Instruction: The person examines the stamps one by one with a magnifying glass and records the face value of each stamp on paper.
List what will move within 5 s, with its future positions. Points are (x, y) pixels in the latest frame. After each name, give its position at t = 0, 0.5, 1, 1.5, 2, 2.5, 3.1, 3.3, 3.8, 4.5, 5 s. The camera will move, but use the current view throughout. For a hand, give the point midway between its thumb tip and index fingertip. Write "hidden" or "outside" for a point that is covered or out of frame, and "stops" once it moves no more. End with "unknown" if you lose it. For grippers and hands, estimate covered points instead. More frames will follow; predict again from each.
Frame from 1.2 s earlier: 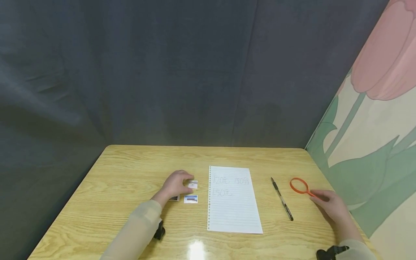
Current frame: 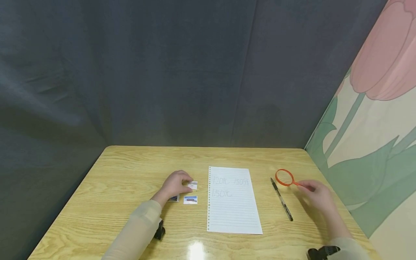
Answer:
orange magnifying glass: (289, 180) (259, 178) (228, 180) (208, 183) (201, 184) (199, 184) (198, 184) (198, 184) (198, 184) (213, 183) (253, 179)
left hand: (197, 186) (197, 186) (197, 186) (197, 186) (195, 188) (195, 188) (195, 188) (195, 187) (195, 188) (199, 183) (214, 200)
right hand: (302, 186) (272, 182) (241, 183) (221, 185) (213, 186) (212, 186) (210, 186) (210, 186) (210, 186) (226, 187) (265, 185)

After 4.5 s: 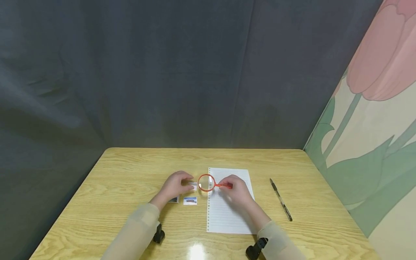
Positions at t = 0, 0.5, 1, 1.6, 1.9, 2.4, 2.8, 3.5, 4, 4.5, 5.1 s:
orange magnifying glass: (212, 184) (251, 180) (282, 181) (297, 185) (300, 187) stops
left hand: (198, 184) (213, 201) (223, 212) (222, 219) stops
right hand: (225, 188) (264, 185) (295, 187) (309, 192) (312, 194) (314, 195) (311, 192) (284, 187) (279, 189) stops

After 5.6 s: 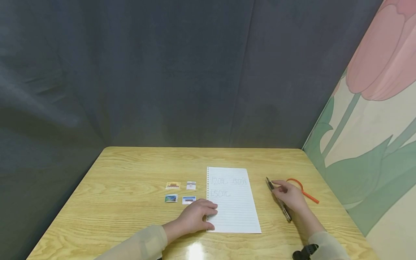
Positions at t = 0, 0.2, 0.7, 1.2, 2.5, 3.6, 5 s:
black pen: (278, 199) (274, 196) (274, 187) (262, 184) (258, 186) stops
right hand: (277, 187) (275, 183) (266, 182) (252, 184) (248, 188) (250, 192) (248, 189)

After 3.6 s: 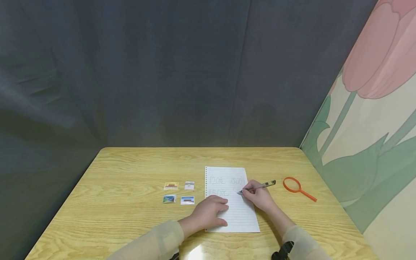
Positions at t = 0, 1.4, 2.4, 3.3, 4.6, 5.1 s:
black pen: (257, 187) (255, 185) (259, 185) (259, 189) (259, 184) (265, 185)

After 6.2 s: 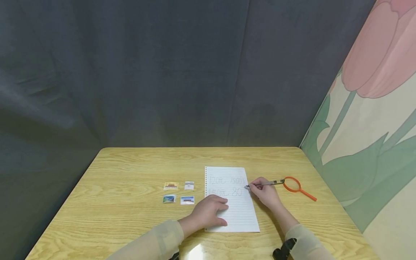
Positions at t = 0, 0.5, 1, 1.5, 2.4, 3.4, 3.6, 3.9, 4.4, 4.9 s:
black pen: (265, 184) (266, 186) (263, 186) (266, 187) (265, 187) (264, 189) (265, 189) (269, 189) (261, 200) (264, 202)
right hand: (255, 186) (257, 188) (254, 190) (257, 190) (256, 190) (255, 194) (256, 193) (257, 189) (261, 185) (266, 187)

